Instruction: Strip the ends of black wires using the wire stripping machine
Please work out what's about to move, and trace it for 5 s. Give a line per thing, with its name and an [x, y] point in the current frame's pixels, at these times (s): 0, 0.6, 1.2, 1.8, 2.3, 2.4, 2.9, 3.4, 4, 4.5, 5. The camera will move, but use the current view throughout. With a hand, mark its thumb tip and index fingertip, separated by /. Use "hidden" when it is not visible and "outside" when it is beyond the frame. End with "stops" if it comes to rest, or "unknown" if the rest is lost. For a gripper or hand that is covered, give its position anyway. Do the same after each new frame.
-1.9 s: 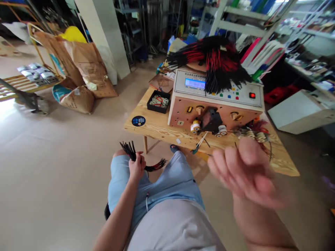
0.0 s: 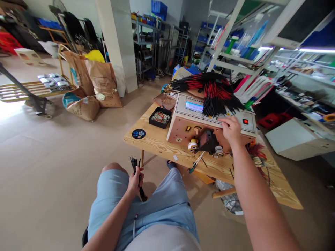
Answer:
bundle of black wires: [138, 177] [137, 178] [140, 177] [138, 177] [141, 177] [142, 175] [151, 176] [151, 178] [173, 151] [163, 152] [151, 170]
single black wire: hidden hidden [165, 143] [179, 140] [168, 145] [164, 157] [163, 175] [160, 173] hidden hidden hidden
left hand: [139, 166]/[143, 170] [134, 167]/[141, 170] [145, 168]/[142, 175] [144, 169]/[143, 171] [148, 169]/[146, 171] [147, 168]/[144, 172] [157, 178]/[157, 181] [157, 179]/[154, 182] [180, 148]/[178, 149] [169, 149]/[167, 153] [158, 167]/[156, 167]
right hand: [223, 121]/[218, 120] [224, 150]/[224, 148] [175, 147]/[178, 145] [180, 138]/[178, 139] [177, 141]/[174, 143] [173, 152]/[168, 154] [160, 175]/[158, 180] [181, 173]/[180, 172] [194, 153]/[193, 155] [205, 155]/[204, 156] [220, 160]/[220, 163]

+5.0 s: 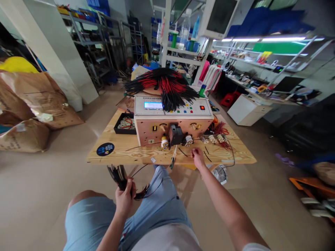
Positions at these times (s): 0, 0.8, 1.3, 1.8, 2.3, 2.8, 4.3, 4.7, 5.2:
bundle of black wires: [126, 186] [123, 191] [112, 197] [114, 195] [113, 197] [128, 193] hidden [122, 189] [111, 194]
single black wire: [142, 146] [142, 146] [129, 153] [133, 154] [127, 169] [150, 195] hidden hidden hidden
single black wire: hidden hidden hidden hidden hidden hidden [124, 178] [130, 183] hidden
left hand: [132, 179]/[132, 180] [130, 186]/[131, 186] [116, 187]/[117, 187] [117, 185]/[119, 185] [118, 190]/[121, 191] [136, 193]/[137, 191] unknown

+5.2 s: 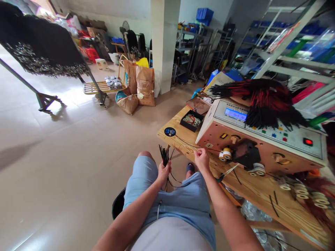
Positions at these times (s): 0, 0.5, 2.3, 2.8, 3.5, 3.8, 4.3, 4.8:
single black wire: hidden hidden [173, 162] [173, 171] hidden hidden hidden hidden
single black wire: hidden hidden hidden [197, 149] [197, 150] [192, 153] [175, 170] hidden
right hand: [195, 151]/[197, 151] [193, 148]/[195, 149] [172, 163]/[175, 161] [176, 167]/[175, 168] [209, 143]/[202, 145] [187, 151]/[183, 153] [174, 176]/[172, 178] [206, 147]/[205, 148]

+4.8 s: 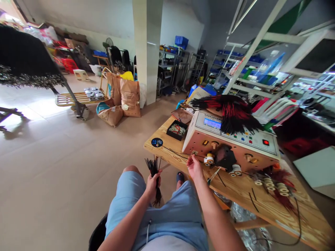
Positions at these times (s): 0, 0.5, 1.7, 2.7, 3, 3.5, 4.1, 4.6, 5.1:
single black wire: [186, 158] [184, 155] [164, 189] hidden hidden hidden hidden hidden hidden
single black wire: hidden hidden [184, 157] [186, 157] [176, 167] [163, 186] hidden hidden hidden
single black wire: hidden hidden hidden hidden hidden [183, 157] [185, 157] [183, 157] [175, 171]
left hand: [160, 172]/[161, 171] [161, 171]/[161, 174] [162, 173]/[162, 177] [160, 171]/[159, 176] [160, 171]/[159, 177] [164, 174]/[163, 179] [161, 172]/[159, 178] [161, 172]/[162, 176] [159, 171]/[160, 175]
right hand: [192, 154]/[191, 156] [195, 150]/[191, 151] [163, 189]/[164, 192] [194, 153]/[190, 154] [174, 166]/[172, 171] [162, 191]/[163, 195] [195, 154]/[193, 153] [194, 153]/[190, 153] [165, 177]/[164, 182]

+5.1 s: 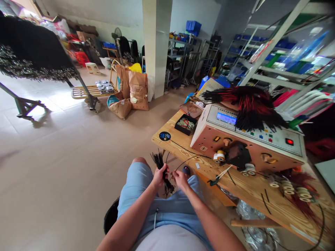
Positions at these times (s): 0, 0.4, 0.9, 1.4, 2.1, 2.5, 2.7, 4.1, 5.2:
single black wire: [182, 165] [170, 178] hidden hidden hidden hidden hidden hidden hidden
single black wire: hidden [192, 152] [192, 152] [195, 153] [182, 169] [172, 178] [173, 180] hidden hidden
single black wire: hidden hidden hidden hidden hidden [193, 153] [193, 153] [176, 172] hidden
left hand: [167, 164]/[168, 168] [167, 163]/[168, 168] [169, 166]/[168, 170] [167, 164]/[167, 169] [170, 166]/[168, 171] [175, 170]/[173, 174] [172, 167]/[172, 170] [170, 166]/[168, 171] [170, 166]/[168, 171]
right hand: [172, 170]/[172, 175] [170, 187]/[169, 192] [187, 163]/[188, 161] [207, 147]/[203, 148] [173, 171]/[171, 175] [170, 184]/[171, 190] [174, 186]/[175, 191] [171, 174]/[171, 180] [203, 151]/[201, 150]

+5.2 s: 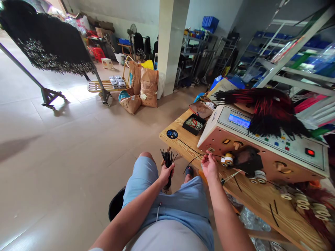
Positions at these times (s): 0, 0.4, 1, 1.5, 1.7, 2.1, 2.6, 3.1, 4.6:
single black wire: [199, 157] [198, 154] [174, 176] hidden hidden hidden hidden hidden hidden
single black wire: hidden hidden [199, 153] [199, 153] [199, 153] [200, 154] [188, 156] [174, 176] hidden
right hand: [210, 153]/[208, 151] [211, 151]/[206, 151] [171, 179]/[173, 184] [180, 169]/[180, 171] [198, 158]/[198, 157] [212, 152]/[209, 150] [195, 154]/[192, 155] [174, 178]/[175, 184] unknown

